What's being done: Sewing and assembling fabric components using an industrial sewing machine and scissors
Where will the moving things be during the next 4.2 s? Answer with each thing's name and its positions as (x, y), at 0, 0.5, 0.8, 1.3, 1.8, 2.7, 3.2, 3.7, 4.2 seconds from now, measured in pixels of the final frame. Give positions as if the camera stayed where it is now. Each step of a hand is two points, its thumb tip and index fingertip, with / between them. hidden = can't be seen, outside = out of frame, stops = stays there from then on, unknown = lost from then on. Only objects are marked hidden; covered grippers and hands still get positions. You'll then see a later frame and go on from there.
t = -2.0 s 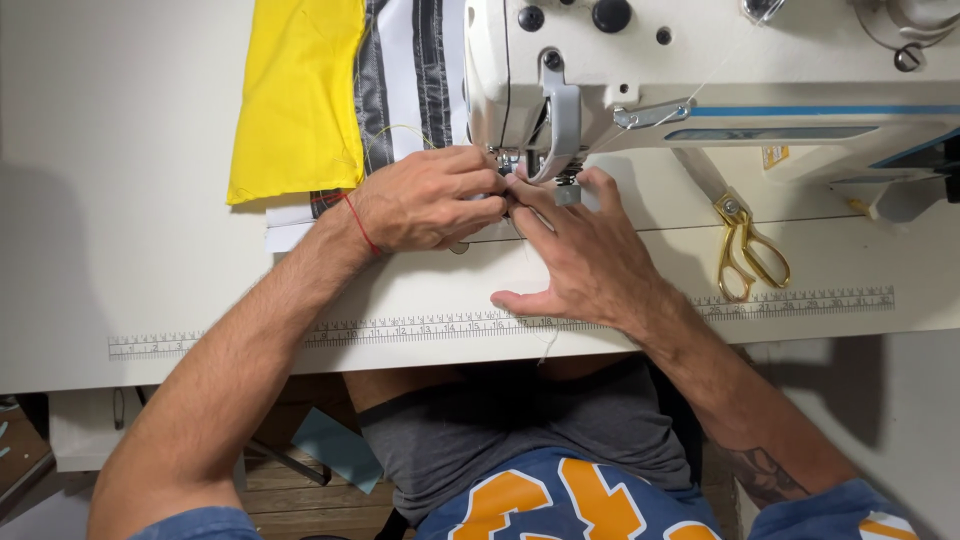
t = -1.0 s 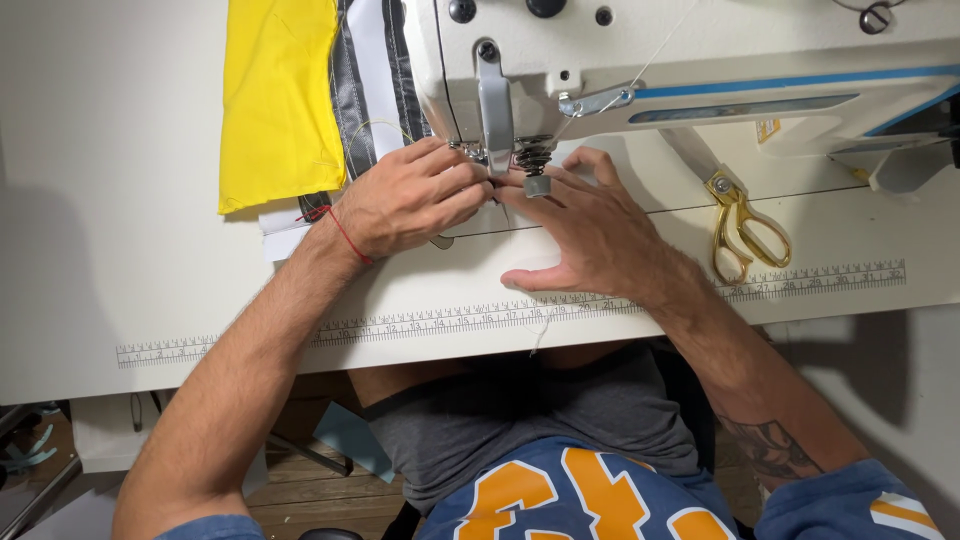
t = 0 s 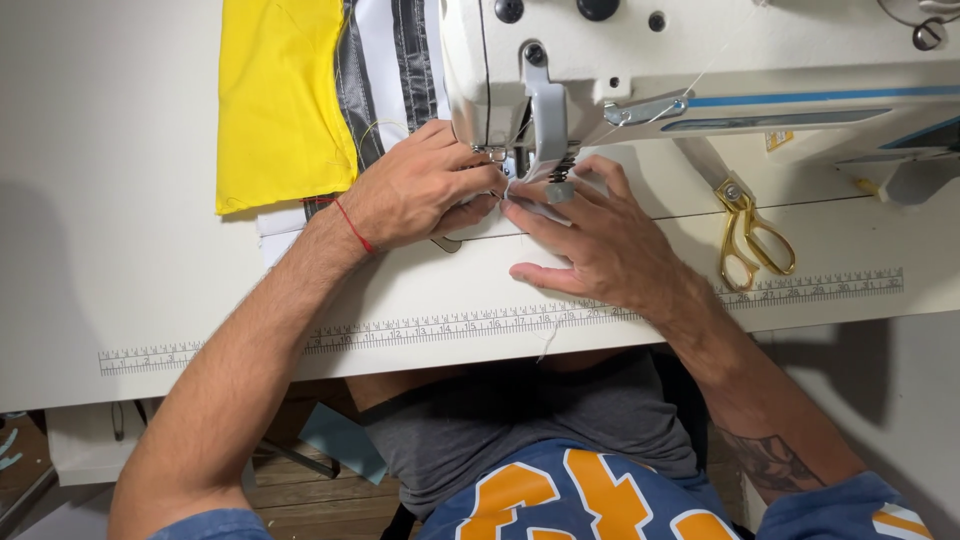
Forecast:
left hand: (495, 201)/(496, 185) (487, 199)/(484, 197) (489, 209)/(489, 199) (457, 202)/(453, 195) (468, 195)/(475, 194) (457, 186)/(462, 189) (467, 199)/(493, 185) (498, 192)/(486, 182) (486, 196)/(483, 188)

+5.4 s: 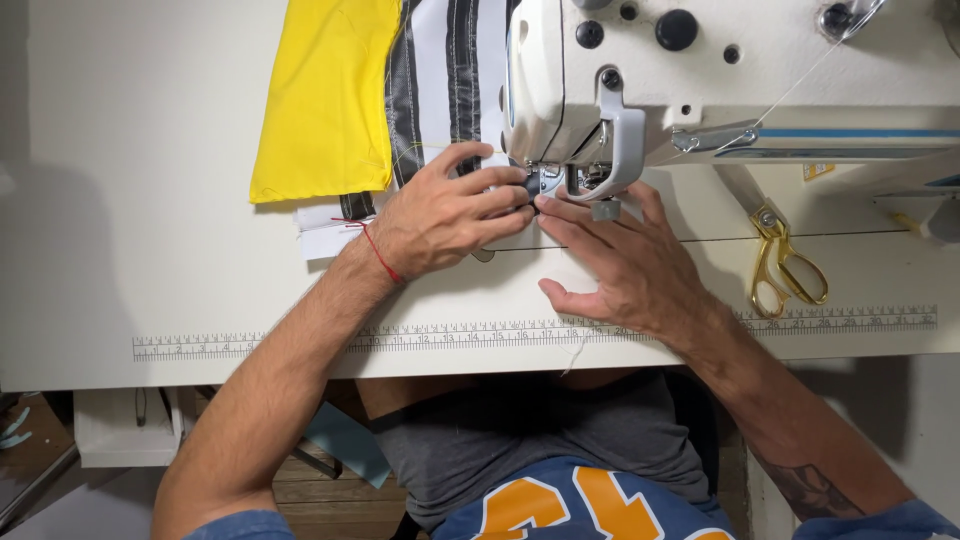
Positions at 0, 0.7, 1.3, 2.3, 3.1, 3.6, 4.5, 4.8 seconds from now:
striped fabric panel with yellow pocket: (398, 93) (398, 93) (403, 79) (402, 75) (403, 68) stops
left hand: (521, 217)/(525, 214) (503, 225)/(524, 216) (503, 210)/(523, 200) (524, 186)/(519, 184) (509, 200)/(513, 196) (511, 196)/(520, 197) (505, 184)/(525, 185) (505, 183)/(520, 180)
right hand: (544, 277)/(540, 225) (543, 275)/(539, 223) (534, 270)/(538, 208) (537, 273)/(537, 205) (532, 264)/(534, 201) (525, 271)/(534, 200) (518, 271)/(535, 193) (518, 267)/(538, 186)

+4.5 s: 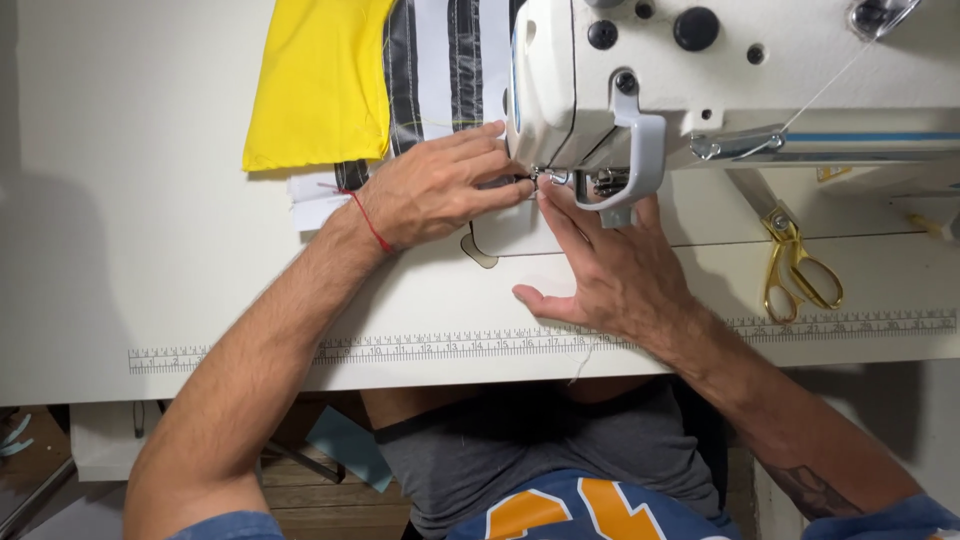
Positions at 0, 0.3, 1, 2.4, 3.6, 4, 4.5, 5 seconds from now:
striped fabric panel with yellow pocket: (394, 75) (396, 69) (394, 69) (396, 27) (438, 334) (437, 328) (425, 324) (427, 319)
left hand: (508, 189)/(529, 190) (508, 188)/(524, 185) (512, 170)/(506, 172) (488, 175)/(499, 96) (553, 266)/(561, 210) (507, 248)/(532, 200) (542, 176)/(497, 185) (522, 167)/(504, 177)
right hand: (523, 279)/(540, 199) (523, 274)/(543, 192) (517, 281)/(544, 176) (586, 234)/(601, 237) (535, 282)/(535, 240) (599, 347)/(601, 273) (562, 379)/(568, 308) (556, 388)/(560, 354)

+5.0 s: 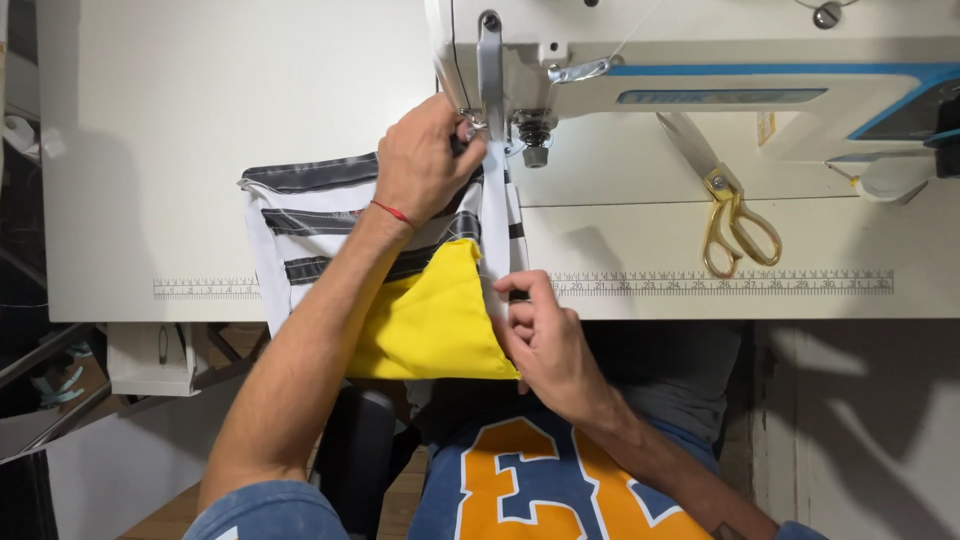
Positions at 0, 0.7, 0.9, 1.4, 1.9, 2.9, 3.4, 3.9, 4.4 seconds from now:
striped fabric panel with yellow pocket: (390, 258) (384, 264) (379, 264) (358, 242) (360, 246) (364, 249) (367, 245) stops
left hand: (481, 132)/(465, 141) (469, 174)/(482, 159) (469, 191)/(483, 151) (455, 191)/(479, 142) (456, 201)/(480, 160) (462, 201)/(480, 171) (458, 196)/(482, 169) (463, 189)/(484, 160) (439, 184)/(490, 176)
right hand: (497, 322)/(503, 293) (519, 324)/(508, 282) (505, 329)/(498, 286) (478, 337)/(477, 316) (482, 336)/(491, 321) (489, 340)/(496, 324) (493, 333)/(500, 300) (499, 330)/(500, 287) (500, 335)/(491, 314)

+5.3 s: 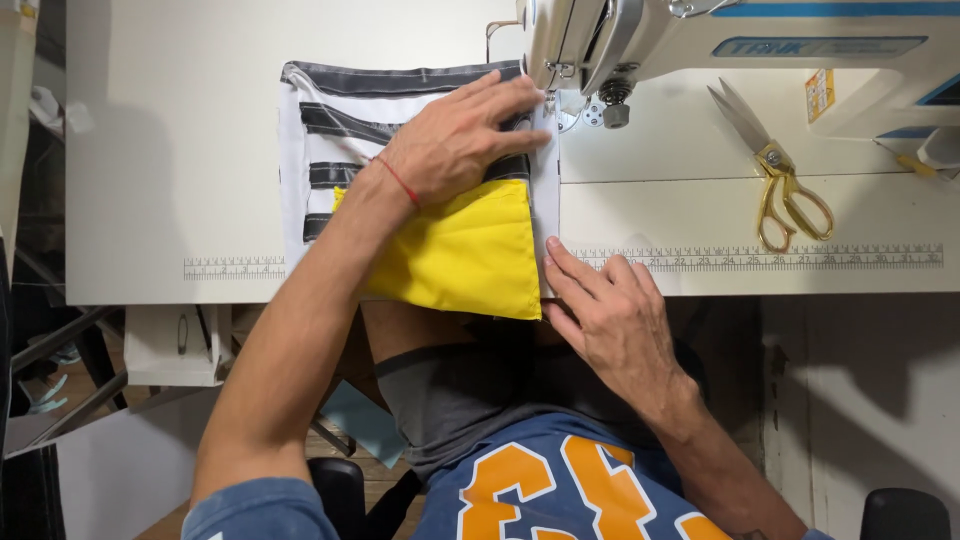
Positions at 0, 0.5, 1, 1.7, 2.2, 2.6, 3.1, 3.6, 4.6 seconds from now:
striped fabric panel with yellow pocket: (420, 185) (420, 186) (421, 186) (421, 186) (420, 182) (421, 173) (421, 150) (423, 137) (421, 80)
left hand: (499, 137)/(548, 141) (547, 304)/(537, 271) (541, 284)/(538, 269) (533, 295)/(540, 280) (536, 293)/(542, 285) (539, 299)/(538, 275) (558, 182)/(546, 171) (544, 227)/(553, 154) (547, 163)/(537, 102)
right hand: (551, 297)/(547, 259) (548, 301)/(554, 267) (552, 304)/(549, 289) (557, 308)/(556, 291) (549, 311)/(549, 279) (546, 302)/(552, 267) (544, 285)/(551, 242) (540, 274)/(553, 230) (540, 227)/(559, 168)

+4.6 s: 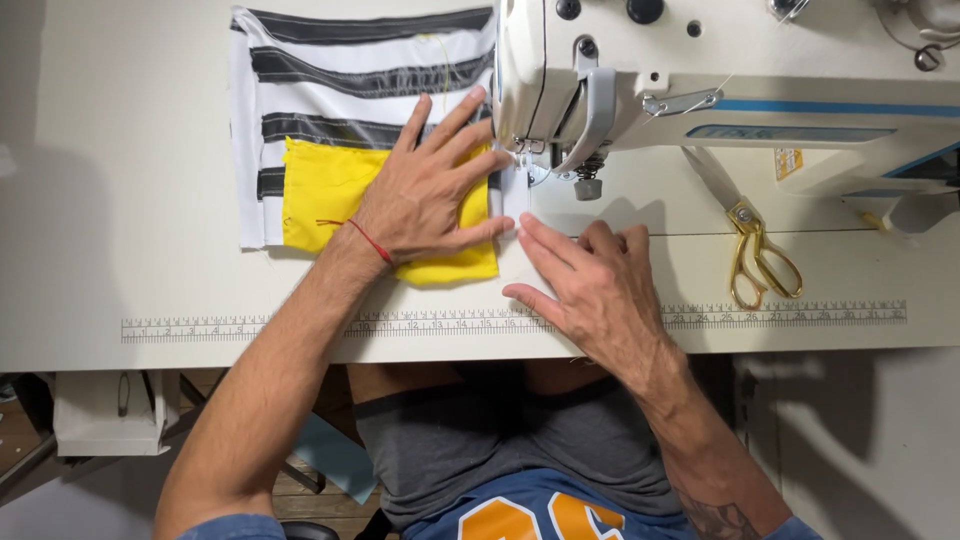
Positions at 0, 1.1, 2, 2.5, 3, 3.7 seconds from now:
striped fabric panel with yellow pocket: (378, 143) (371, 96) (366, 69) (362, 72) (359, 71) (232, 140)
gold-handled scissors: (746, 222) (746, 222) (746, 222) (746, 222) (738, 246) (493, 291)
left hand: (513, 228)/(502, 163) (505, 180)/(477, 126) (495, 151)/(471, 100) (499, 162)/(465, 118) (501, 154)/(468, 113) (383, 151)/(362, 114)
right hand: (506, 292)/(525, 232) (507, 245)/(527, 185) (824, 257)/(898, 225) (818, 281)/(872, 246) (761, 309)/(784, 255) (513, 311)/(484, 340)

